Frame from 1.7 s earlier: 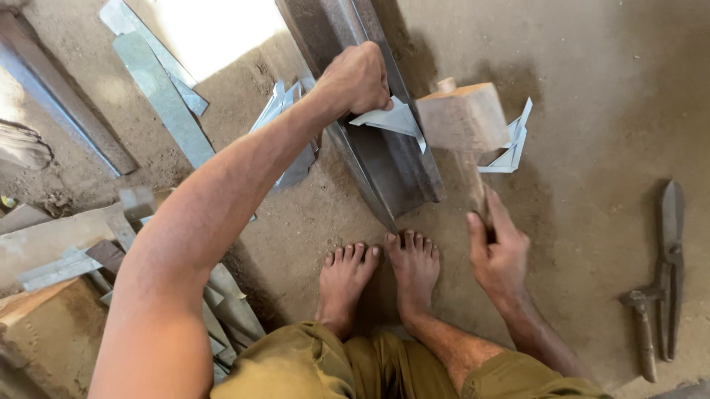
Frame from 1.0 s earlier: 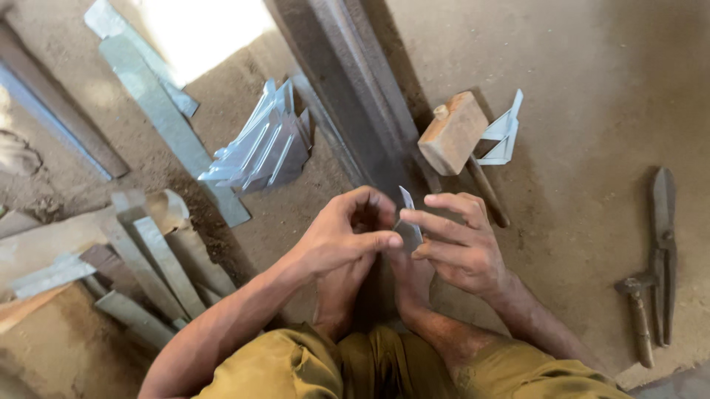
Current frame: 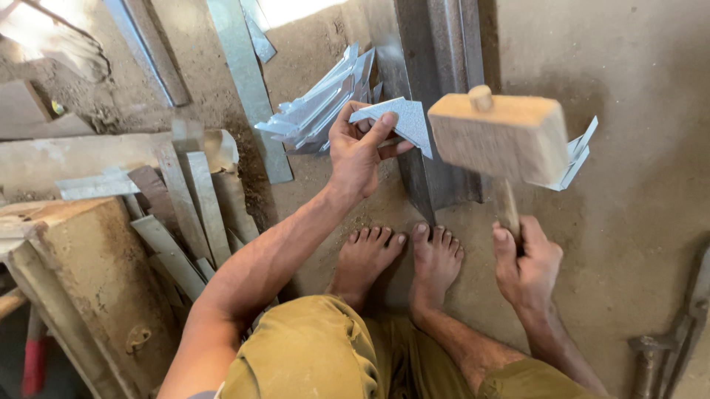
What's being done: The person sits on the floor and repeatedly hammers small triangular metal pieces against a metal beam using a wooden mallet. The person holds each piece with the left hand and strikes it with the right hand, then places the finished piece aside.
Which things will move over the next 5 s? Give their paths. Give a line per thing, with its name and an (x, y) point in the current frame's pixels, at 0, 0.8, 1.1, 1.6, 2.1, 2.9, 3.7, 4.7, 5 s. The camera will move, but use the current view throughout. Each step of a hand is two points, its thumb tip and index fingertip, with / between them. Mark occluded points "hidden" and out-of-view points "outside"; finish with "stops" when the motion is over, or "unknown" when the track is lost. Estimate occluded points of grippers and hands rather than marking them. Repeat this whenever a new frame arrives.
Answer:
wooden mallet: (498, 147) (567, 143) (465, 117) (628, 149) (585, 159) (620, 140) (563, 110) (538, 142) (542, 147)
triangular sheet metal piece: (402, 120) (402, 118) (396, 118) (399, 121) (399, 121) (398, 121) (475, 112) (456, 126) (455, 126)
left hand: (389, 114)/(381, 115) (390, 114)/(382, 115) (388, 114)/(379, 115) (385, 114)/(377, 113) (383, 114)/(377, 115) (399, 124)/(379, 102) (451, 139)/(467, 118) (426, 161)/(444, 131) (426, 160)/(444, 131)
right hand: (498, 231)/(502, 230) (524, 234)/(514, 240) (495, 206)/(497, 209) (527, 224)/(507, 222) (509, 217)/(489, 221) (515, 217)/(485, 223) (530, 196)/(514, 200) (505, 225)/(524, 209) (507, 222)/(527, 206)

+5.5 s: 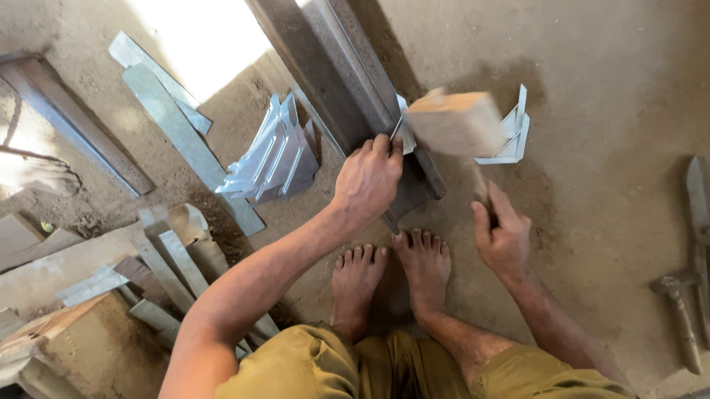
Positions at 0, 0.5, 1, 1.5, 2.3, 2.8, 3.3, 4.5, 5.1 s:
wooden mallet: (458, 131) (429, 161) (445, 150) (441, 127) (462, 120) (435, 133) (544, 114) (438, 131) (525, 84)
triangular sheet metal piece: (404, 125) (489, 180) stops
triangular sheet metal piece: hidden (308, 161) (341, 161) (359, 164) (362, 166) (360, 167) (364, 161) (360, 161) (395, 111)
left hand: (386, 169)/(395, 138) (313, 182)/(297, 159) (335, 175)/(333, 160) (358, 168)/(355, 149) (360, 170)/(358, 151) (359, 169)/(355, 147) (357, 171)/(351, 154) (364, 165)/(351, 169) (382, 92)/(369, 84)
right hand: (485, 206)/(496, 185) (456, 222)/(461, 201) (459, 213)/(458, 205) (471, 204)/(464, 201) (481, 197)/(480, 205) (477, 208)/(477, 210) (497, 213)/(483, 211) (462, 201)/(460, 219) (522, 188)/(515, 176)

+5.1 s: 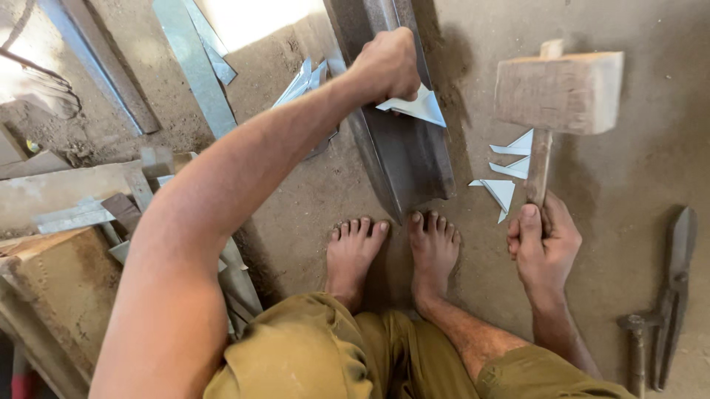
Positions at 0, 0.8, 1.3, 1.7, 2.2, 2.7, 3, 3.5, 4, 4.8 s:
wooden mallet: (555, 105) (476, 117) (484, 129) (480, 134) (491, 136) (473, 133) (443, 147) (591, 156) (540, 183) (538, 110)
triangular sheet metal piece: (418, 106) (412, 110) (423, 124) (416, 213) (363, 126) (366, 124) stops
left hand: (410, 85)/(399, 73) (413, 98)/(407, 83) (402, 107)/(407, 110) (404, 234)/(405, 212) (349, 122)/(349, 119) (351, 123)/(347, 119) (351, 124)/(345, 119) (353, 123)/(348, 120) (355, 122)/(350, 118) (355, 121)/(344, 100)
right hand: (526, 206)/(521, 193) (486, 212)/(484, 196) (489, 209)/(511, 188) (432, 232)/(425, 230) (500, 202)/(520, 194) (476, 220)/(473, 218) (470, 217)/(481, 220) (507, 231)/(497, 223) (486, 217)/(472, 214) (510, 206)/(490, 215)

